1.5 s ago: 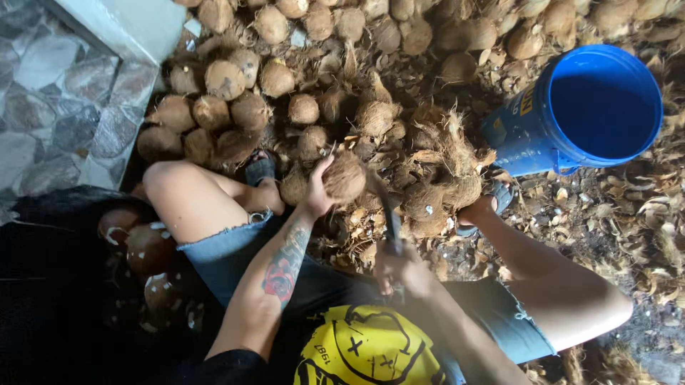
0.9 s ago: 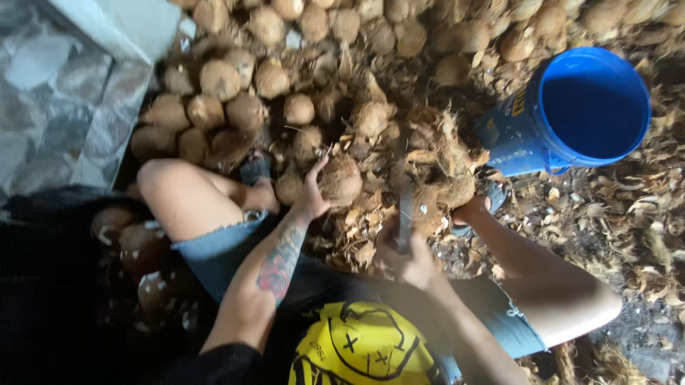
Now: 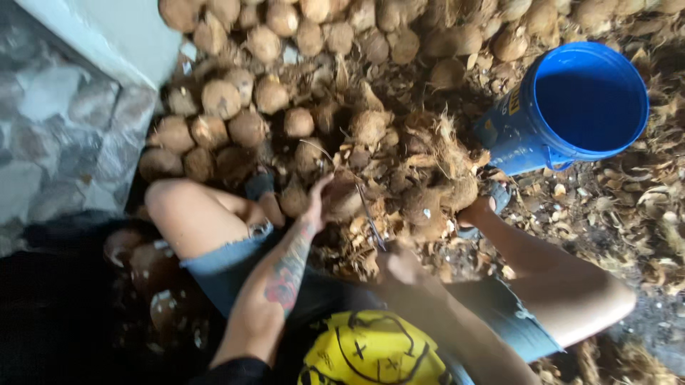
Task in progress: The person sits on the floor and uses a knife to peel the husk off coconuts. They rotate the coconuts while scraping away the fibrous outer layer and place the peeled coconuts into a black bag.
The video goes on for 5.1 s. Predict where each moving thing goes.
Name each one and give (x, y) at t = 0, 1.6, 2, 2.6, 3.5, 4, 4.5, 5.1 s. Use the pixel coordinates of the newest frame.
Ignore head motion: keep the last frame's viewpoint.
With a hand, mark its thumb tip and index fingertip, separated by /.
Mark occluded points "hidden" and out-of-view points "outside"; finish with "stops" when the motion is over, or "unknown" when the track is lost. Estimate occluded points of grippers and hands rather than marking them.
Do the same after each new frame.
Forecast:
brown coconut: (340, 199) (341, 207) (338, 197) (336, 200) (334, 198) (331, 181) (331, 192) (333, 189)
curved knife: (372, 227) (387, 234) (373, 230) (380, 232) (418, 228) (360, 216) (399, 221) (395, 231)
left hand: (331, 174)/(327, 181) (337, 185)/(335, 187) (323, 186)/(336, 189) (320, 180)/(328, 181) (319, 176)/(333, 184) (314, 165)/(328, 173) (335, 202)/(321, 176) (318, 170)/(327, 172)
right hand: (370, 266)/(374, 269) (429, 218)/(430, 227) (368, 261)/(370, 253) (373, 267)/(378, 270) (374, 277)/(378, 270) (362, 269)/(368, 273) (401, 260)/(386, 278) (371, 258)/(374, 267)

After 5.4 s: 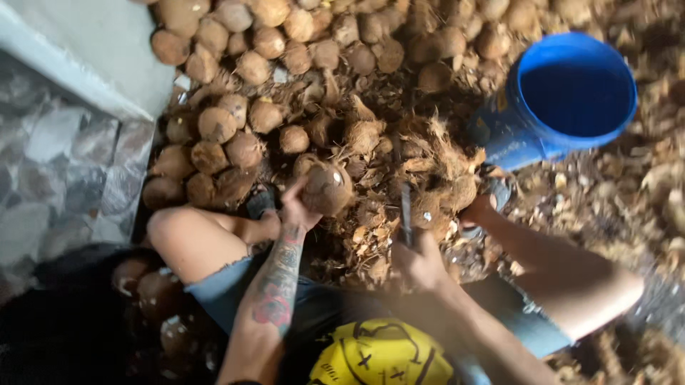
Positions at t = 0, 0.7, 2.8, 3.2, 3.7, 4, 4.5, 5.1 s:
brown coconut: (325, 189) (334, 196) (333, 199) (339, 199) (336, 205) (335, 199) (334, 201) (334, 208)
curved knife: (406, 209) (403, 213) (381, 245) (514, 257) (399, 212) (389, 247) (496, 282) (484, 246)
left hand: (307, 179)/(318, 175) (321, 184)/(325, 184) (321, 184)/(334, 190) (331, 184)/(334, 190) (327, 185)/(337, 188) (321, 185)/(330, 189) (320, 190)/(326, 183) (321, 187)/(335, 198)
right hand: (394, 255)/(393, 267) (388, 265)/(393, 270) (370, 274)/(379, 277) (395, 294)/(397, 286) (394, 267)/(398, 274) (378, 276)/(385, 279) (399, 282)/(396, 273) (371, 278)/(380, 283)

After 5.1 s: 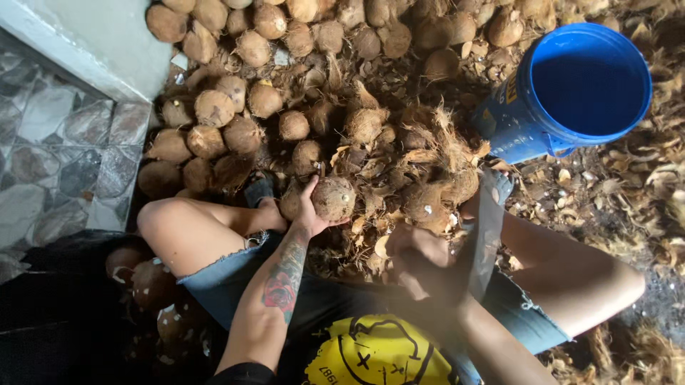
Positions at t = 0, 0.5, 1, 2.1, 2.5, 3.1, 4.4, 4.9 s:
curved knife: (485, 241) (441, 215) (404, 212) (368, 221) (375, 238) (368, 230) (381, 242) (442, 208)
left hand: (320, 178)/(334, 189) (329, 174)/(332, 185) (316, 164)/(323, 182) (326, 180)/(328, 180) (315, 181)/(324, 181) (314, 182)/(316, 186) (317, 181)/(327, 186) (322, 181)/(333, 189)
right hand: (369, 271)/(378, 276) (417, 260)/(398, 270) (384, 261)/(390, 263) (360, 261)/(365, 267) (364, 259)/(368, 261) (363, 267)/(363, 250) (365, 268)/(369, 275) (384, 253)/(389, 259)

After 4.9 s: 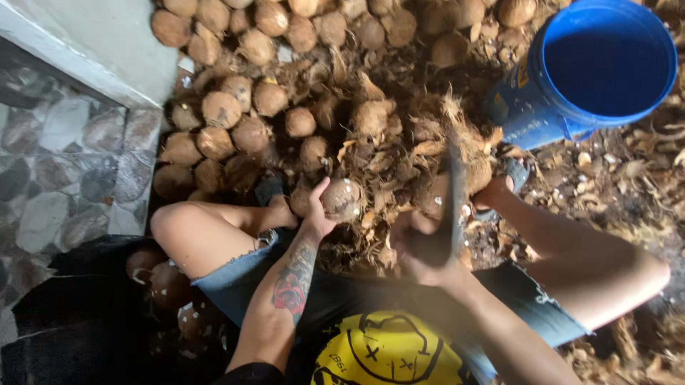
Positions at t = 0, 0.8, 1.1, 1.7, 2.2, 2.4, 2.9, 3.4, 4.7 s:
brown coconut: (341, 200) (340, 187) (334, 186) (337, 196) (338, 193) (345, 195) (338, 196) stops
curved knife: (454, 203) (374, 217) (493, 249) (447, 211) (446, 210) (382, 229) (402, 249) (481, 230) (410, 262)
left hand: (331, 180)/(343, 186) (317, 176)/(333, 172) (320, 176)/(331, 171) (323, 177)/(336, 181) (323, 175)/(330, 182) (324, 172)/(333, 180) (327, 174)/(329, 187) (336, 178)/(338, 190) (319, 178)/(331, 179)
right hand: (394, 251)/(401, 256) (369, 271)/(366, 267) (377, 273)/(377, 278) (387, 254)/(388, 257) (399, 258)/(399, 258) (387, 261)/(387, 248) (389, 268)/(387, 267) (391, 256)/(389, 254) (387, 274)/(391, 280)

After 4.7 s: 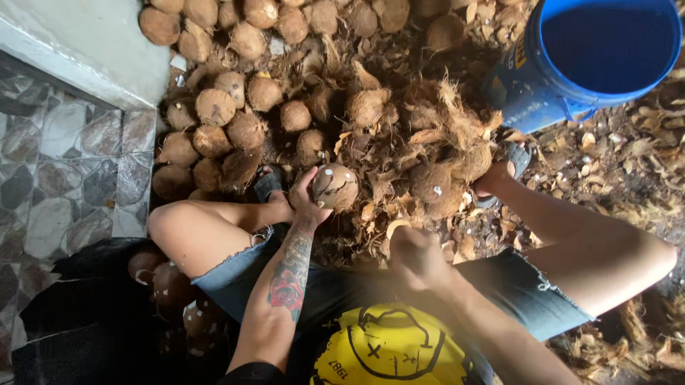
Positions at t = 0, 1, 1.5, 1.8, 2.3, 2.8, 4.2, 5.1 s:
curved knife: (407, 246) (372, 200) (387, 210) (518, 228) (418, 201) (366, 203) (484, 207) (499, 210)
left hand: (311, 167)/(324, 167) (355, 183)/(342, 161) (323, 167)/(335, 169) (332, 168)/(336, 171) (320, 164)/(331, 173) (314, 159)/(330, 161) (326, 164)/(338, 168) (324, 162)/(334, 164)
right hand: (384, 259)/(389, 264) (379, 250)/(386, 251) (384, 251)/(387, 249) (391, 248)/(386, 251) (394, 246)/(392, 251) (381, 262)/(389, 256) (392, 258)/(400, 254) (380, 253)/(384, 258)

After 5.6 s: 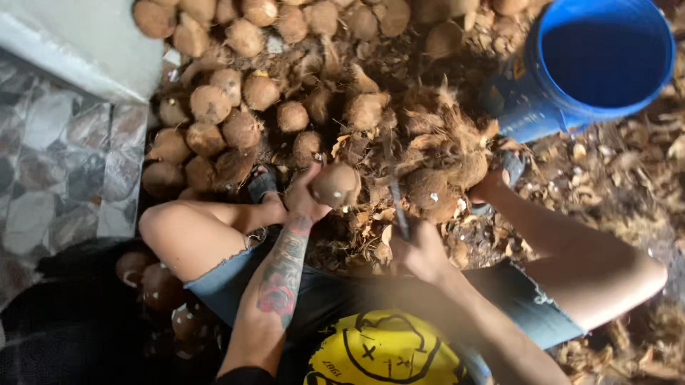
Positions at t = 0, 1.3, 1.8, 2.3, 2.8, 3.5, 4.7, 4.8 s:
curved knife: (397, 201) (395, 196) (375, 234) (420, 205) (395, 219) (375, 203) (388, 207) (395, 194)
left hand: (315, 165)/(330, 166) (312, 167)/(331, 165) (316, 167)/(332, 179) (310, 170)/(333, 167) (320, 159)/(329, 157) (298, 169)/(335, 171) (314, 168)/(329, 172) (317, 166)/(331, 170)
right hand: (390, 254)/(391, 250) (385, 252)/(388, 252) (432, 190)/(432, 185) (395, 253)/(391, 254) (394, 262)/(400, 267) (384, 255)/(386, 247) (385, 246)/(390, 242) (386, 235)/(394, 232)

